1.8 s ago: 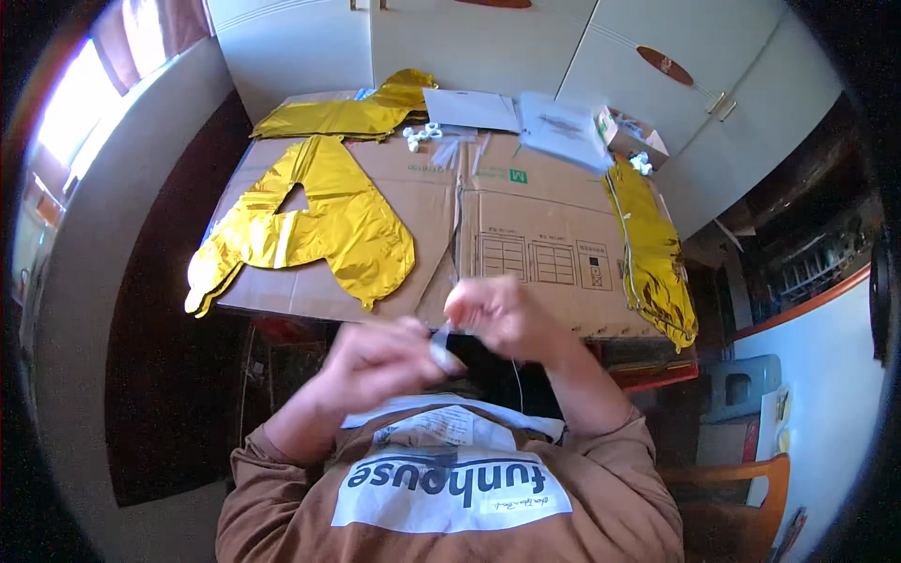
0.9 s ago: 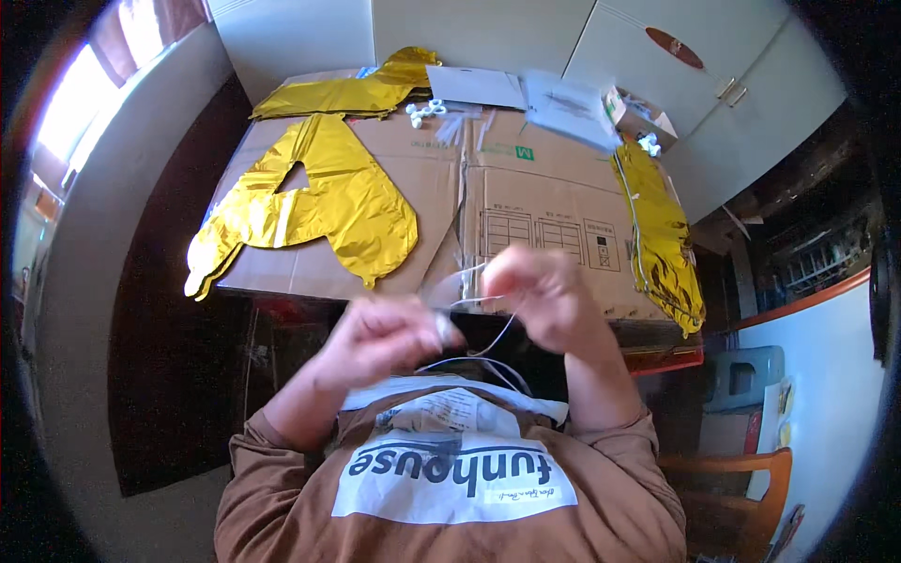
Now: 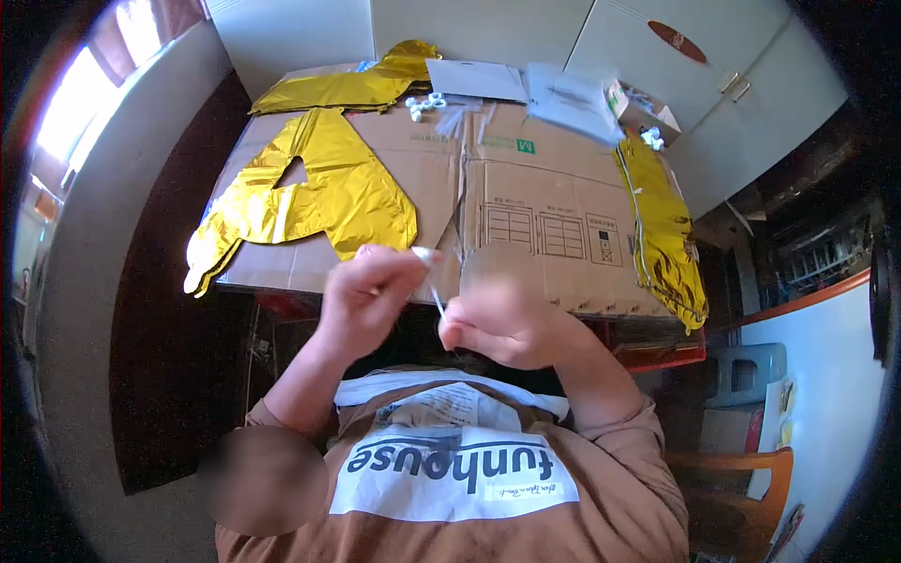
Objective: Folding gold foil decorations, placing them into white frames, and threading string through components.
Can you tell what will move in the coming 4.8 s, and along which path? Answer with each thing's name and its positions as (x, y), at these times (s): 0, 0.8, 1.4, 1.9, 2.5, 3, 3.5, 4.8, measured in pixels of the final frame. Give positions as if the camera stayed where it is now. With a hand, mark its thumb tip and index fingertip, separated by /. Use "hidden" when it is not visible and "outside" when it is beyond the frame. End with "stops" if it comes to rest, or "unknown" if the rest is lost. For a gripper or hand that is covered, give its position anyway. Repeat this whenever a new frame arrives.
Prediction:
white ribbon coil: (424, 258) (449, 261) (479, 291) (449, 248) (452, 259) (470, 302) (463, 314) (457, 315)
left hand: (425, 290)/(432, 284) (440, 284)/(451, 269) (455, 293)/(469, 284) (433, 256)/(460, 252) (441, 275)/(455, 263) (465, 319)/(471, 313) (460, 327)/(465, 323) (463, 328)/(463, 322)
right hand: (462, 311)/(465, 316) (467, 314)/(471, 312) (474, 269)/(479, 272) (463, 279)/(475, 280) (454, 288)/(470, 282) (473, 303)/(486, 297) (478, 323)/(472, 300) (473, 312)/(472, 309)

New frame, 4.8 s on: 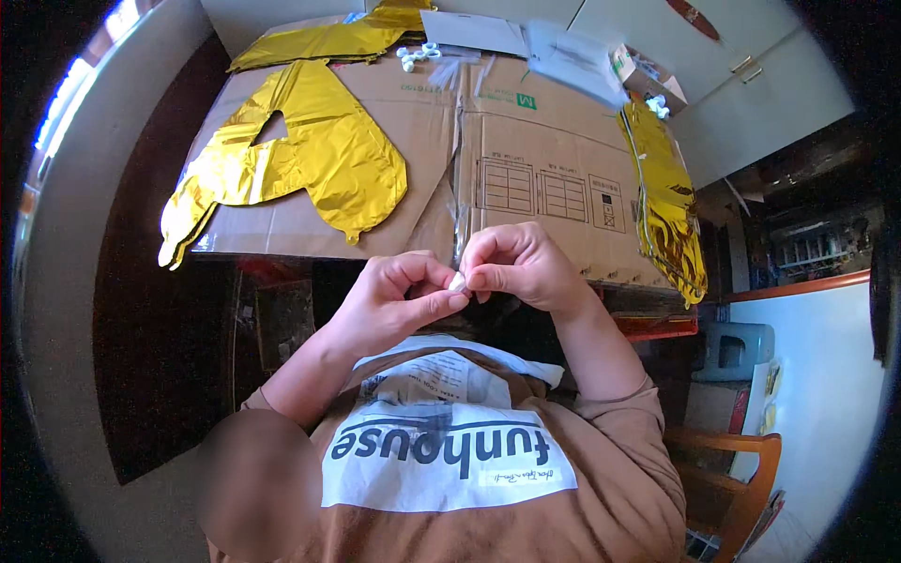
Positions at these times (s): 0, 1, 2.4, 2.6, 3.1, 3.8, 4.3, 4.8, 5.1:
white ribbon coil: (458, 283) (458, 287) (454, 287) (441, 253) (417, 81) (406, 72) stops
left hand: (461, 295)/(460, 289) (450, 285)/(456, 291) (441, 276)/(445, 277) (419, 243)/(433, 231) (350, 249)/(361, 236) (350, 305)/(358, 293) (380, 345)/(379, 337) (384, 342)/(383, 335) (386, 338)/(385, 330)
right hand: (473, 278)/(471, 275) (466, 305)/(471, 280) (462, 291)/(469, 278) (453, 249)/(461, 238) (416, 80)/(427, 78) (459, 177)/(459, 177) (444, 341)/(448, 336) (440, 342)/(443, 338) (442, 331)/(444, 327)

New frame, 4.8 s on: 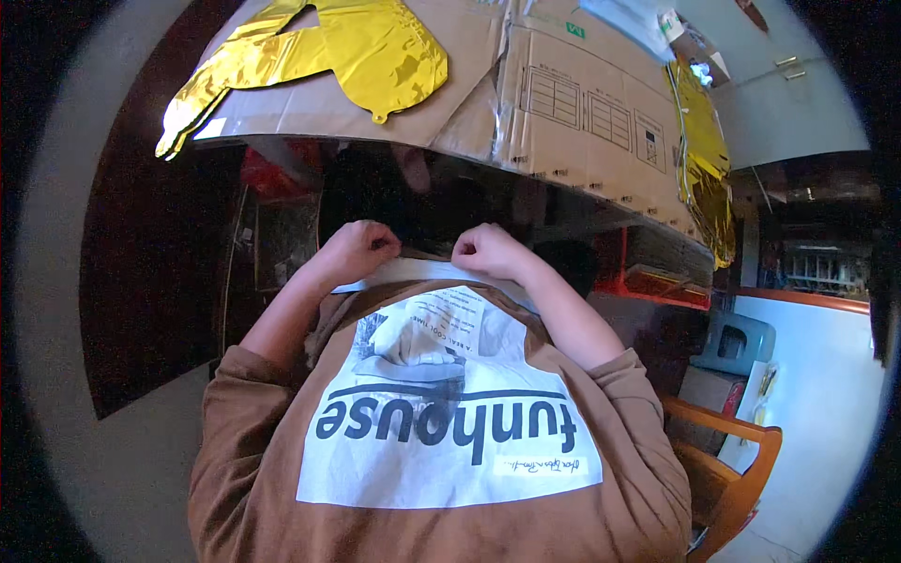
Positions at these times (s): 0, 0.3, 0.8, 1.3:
thin white ribbon strand: hidden (430, 255) (432, 247) (470, 224)
left hand: (395, 253)/(394, 246) (398, 247)/(397, 241) (412, 241)/(410, 233) (449, 196)/(449, 192)
right hand: (456, 261)/(459, 258) (460, 250)/(462, 247) (457, 243)/(459, 240) (480, 190)/(435, 189)

